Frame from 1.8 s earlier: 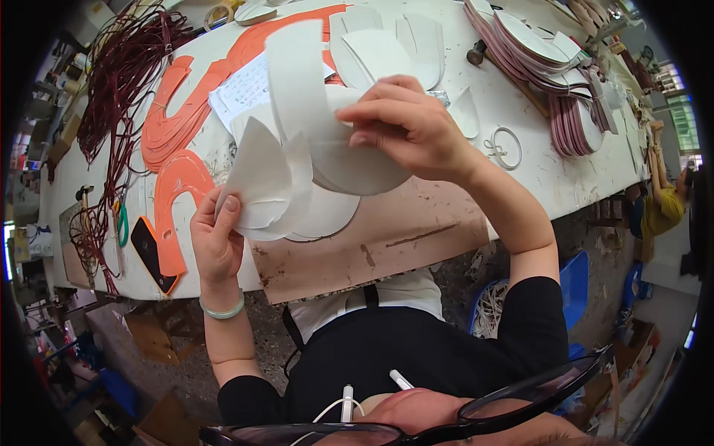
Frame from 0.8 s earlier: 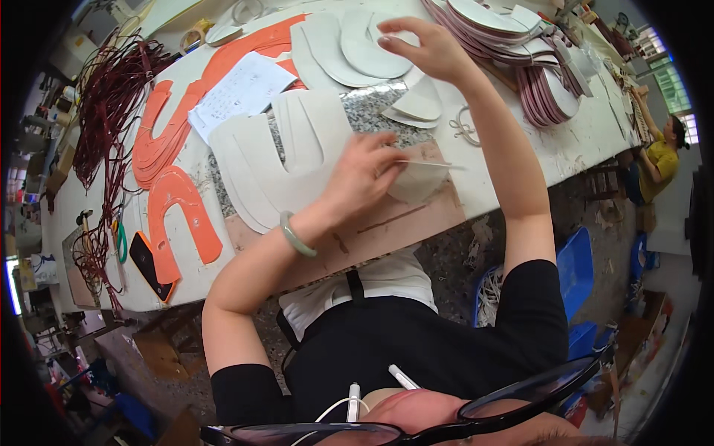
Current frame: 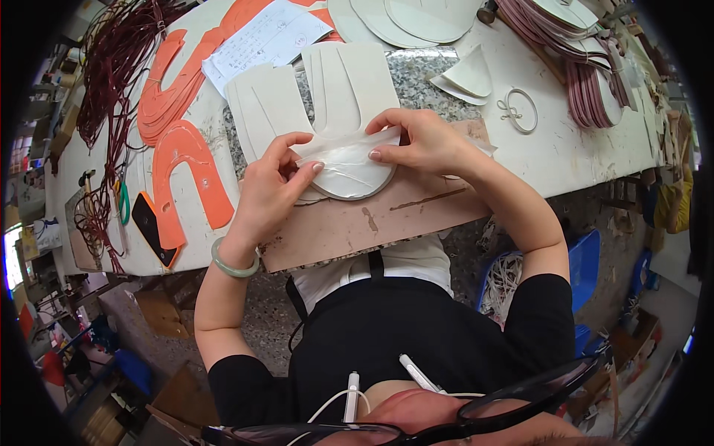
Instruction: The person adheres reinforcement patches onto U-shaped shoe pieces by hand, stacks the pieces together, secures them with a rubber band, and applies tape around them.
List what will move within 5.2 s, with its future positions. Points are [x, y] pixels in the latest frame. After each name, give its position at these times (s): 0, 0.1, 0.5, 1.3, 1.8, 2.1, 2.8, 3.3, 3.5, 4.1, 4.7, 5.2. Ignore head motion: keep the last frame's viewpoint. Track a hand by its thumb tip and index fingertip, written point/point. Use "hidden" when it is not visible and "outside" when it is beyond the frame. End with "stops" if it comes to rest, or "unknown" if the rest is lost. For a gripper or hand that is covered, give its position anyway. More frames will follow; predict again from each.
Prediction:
translucent half-moon backing sheet: [348, 165] [348, 164] [351, 174] [379, 191] [423, 238] [483, 260] hidden hidden hidden hidden hidden hidden
white half-moon reinforcement patch: [477, 147] [477, 147] [477, 147] [477, 147] [477, 147] [448, 148] [357, 171] [351, 170] [352, 168] [335, 176] stops
left hand: [315, 167]/[308, 142] [316, 169]/[308, 141] [313, 171]/[303, 136] [364, 205]/[367, 201] [394, 239]/[401, 200] [357, 202]/[361, 171] [320, 168]/[322, 158] [323, 165]/[312, 143] [322, 167]/[312, 143] [293, 176]/[290, 149] [308, 163]/[292, 118] [304, 166]/[289, 118]
right hand: [375, 157]/[373, 135] [375, 159]/[373, 134] [379, 168]/[378, 139] [393, 198]/[394, 183] [455, 243]/[460, 232] [476, 153]/[487, 135] [384, 150]/[389, 143] [380, 152]/[383, 139] [378, 152]/[382, 134] [374, 160]/[356, 151] [330, 169]/[332, 155] [382, 207]/[360, 156]

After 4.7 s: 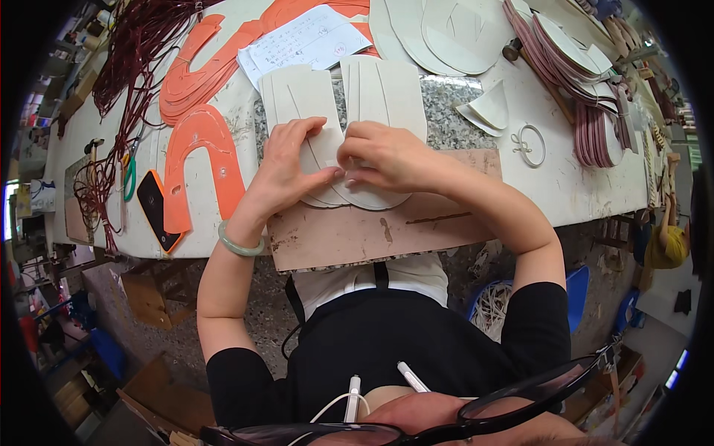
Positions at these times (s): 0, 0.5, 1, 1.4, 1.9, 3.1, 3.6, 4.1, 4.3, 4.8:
white U-shaped shoe piece: [351, 139] [351, 139] [367, 92] [443, 51] stops
white half-moon reinforcement patch: [368, 194] [368, 194] [384, 124] [447, 64] stops
white half-moon reinforcement patch: hidden hidden hidden hidden [499, 114] [346, 175] [335, 174] [330, 179] stops
stack of white half-moon patches: [486, 109] [486, 109] [486, 109] [486, 109] [489, 115] [492, 166] stops
left hand: [331, 169]/[322, 123] [327, 172]/[319, 122] [253, 144]/[237, 112] [288, 147]/[280, 117] [447, 119]/[450, 86] [319, 160]/[319, 153] [309, 161]/[300, 134] [324, 202]/[335, 171] [300, 201]/[304, 163] [288, 145]/[286, 115]
right hand: [353, 178]/[356, 165] [399, 220]/[385, 170] [387, 118]/[379, 96] [474, 85]/[460, 55] [501, 120]/[499, 107] [373, 162]/[374, 156] [361, 164]/[371, 146] [366, 196]/[349, 159] [381, 189]/[360, 166] [348, 172]/[333, 171]

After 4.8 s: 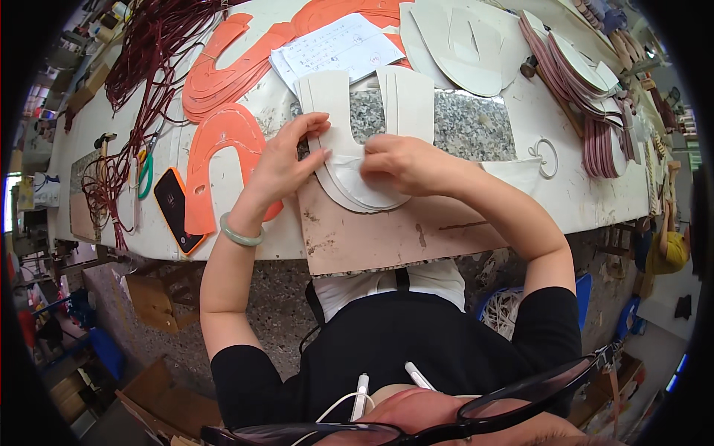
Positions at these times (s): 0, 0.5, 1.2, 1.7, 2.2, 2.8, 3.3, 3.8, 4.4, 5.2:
white U-shaped shoe piece: [363, 156] [363, 156] [355, 128] [467, 67] stops
white half-moon reinforcement patch: [366, 187] [366, 187] [370, 161] [471, 81] stops
white half-moon reinforcement patch: hidden hidden hidden hidden [481, 168] [362, 178] [355, 179] [358, 178] [401, 215] [405, 211]
stack of white half-moon patches: [515, 173] [515, 173] [515, 173] [515, 173] [483, 169] [363, 178] [356, 180] [360, 178] [406, 213] [486, 174]
left hand: [324, 148]/[323, 118] [334, 170]/[322, 116] [332, 201]/[317, 138] outside [251, 349]/[206, 192] [331, 160]/[324, 148] [332, 161]/[323, 136] [346, 187]/[340, 146] [361, 213]/[362, 199] [364, 198]/[365, 162]
right hand: [382, 177]/[368, 175] [455, 249]/[455, 243] [380, 160]/[368, 133] [505, 141]/[502, 115] [504, 170]/[505, 154] [382, 166]/[388, 157] [381, 179]/[385, 155] [386, 183]/[374, 150] [428, 199]/[409, 180] [503, 164]/[507, 149]

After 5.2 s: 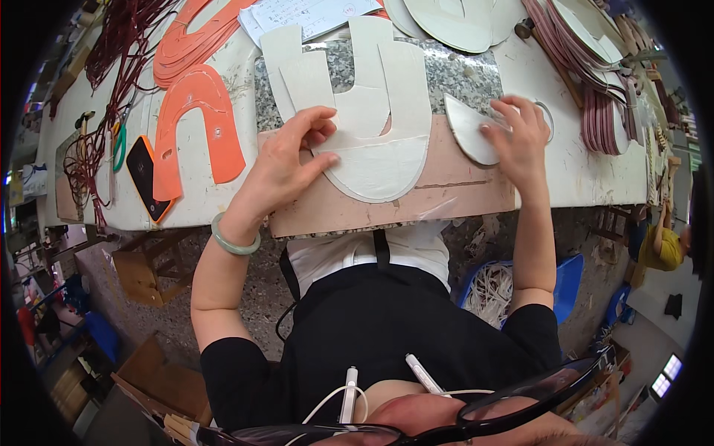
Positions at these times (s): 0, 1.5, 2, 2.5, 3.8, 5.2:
white U-shaped shoe piece: [368, 145] [359, 136] [411, 16] [482, 29] stops
white half-moon reinforcement patch: [377, 169] [357, 167] [419, 71] [485, 46] hidden hidden
stack of white half-moon patches: [471, 132] [485, 137] [485, 137] [468, 133] [337, 126] [330, 128]
left hand: [331, 155]/[332, 116] [306, 155]/[291, 107] [265, 148]/[249, 109] [372, 236]/[391, 190] [297, 108]/[301, 105] [311, 121]/[306, 77]
right hand: [493, 124]/[497, 108] [359, 190]/[352, 134] [438, 62]/[430, 28] [494, 153]/[503, 124] [374, 108]/[380, 103] [356, 127]/[353, 103]

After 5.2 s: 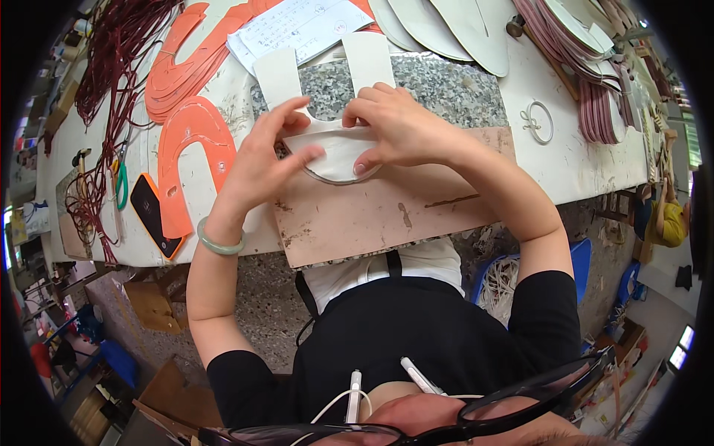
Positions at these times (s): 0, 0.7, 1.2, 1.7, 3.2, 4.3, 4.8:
white half-moon reinforcement patch: [335, 154] [341, 178] [330, 172] [358, 171] stops
stack of white half-moon patches: [335, 154] [340, 178] [337, 197] [489, 136] stops
left hand: [315, 148]/[304, 103] [315, 170]/[321, 151] [304, 166]/[306, 152] [311, 170]/[309, 136] [359, 151]/[354, 130] [358, 148]/[355, 132] [362, 147]/[359, 137]
right hand: [360, 149]/[355, 125] [345, 165]/[332, 147] [380, 177]/[363, 171] [413, 172]/[392, 151] [432, 161]/[425, 155] [393, 150]/[373, 135] [382, 145]/[376, 130]

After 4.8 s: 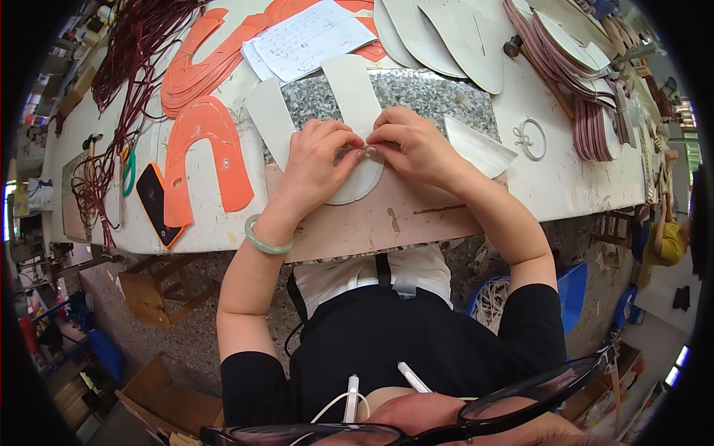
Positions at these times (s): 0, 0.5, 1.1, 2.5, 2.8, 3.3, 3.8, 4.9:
white U-shaped shoe piece: [473, 54] [473, 54] [473, 54] [445, 47] hidden hidden hidden hidden
white U-shaped shoe piece: [340, 151] [340, 151] [325, 148] [500, 3] [439, 20] hidden hidden hidden
white half-moon reinforcement patch: [357, 181] [357, 181] [330, 179] hidden hidden hidden hidden hidden
left hand: [358, 155]/[356, 145] [354, 150]/[351, 143] [330, 128]/[331, 113] [399, 25]/[375, 23] [390, 18]/[385, 27] [395, 14]/[392, 19] [400, 17]/[397, 12] outside/[391, 5]
right hand: [377, 154]/[371, 139] [378, 144]/[377, 136] [361, 177]/[350, 156] [525, 28]/[524, 18] [428, 70]/[431, 37] outside [469, 40]/[460, 25] [421, 69]/[423, 33]

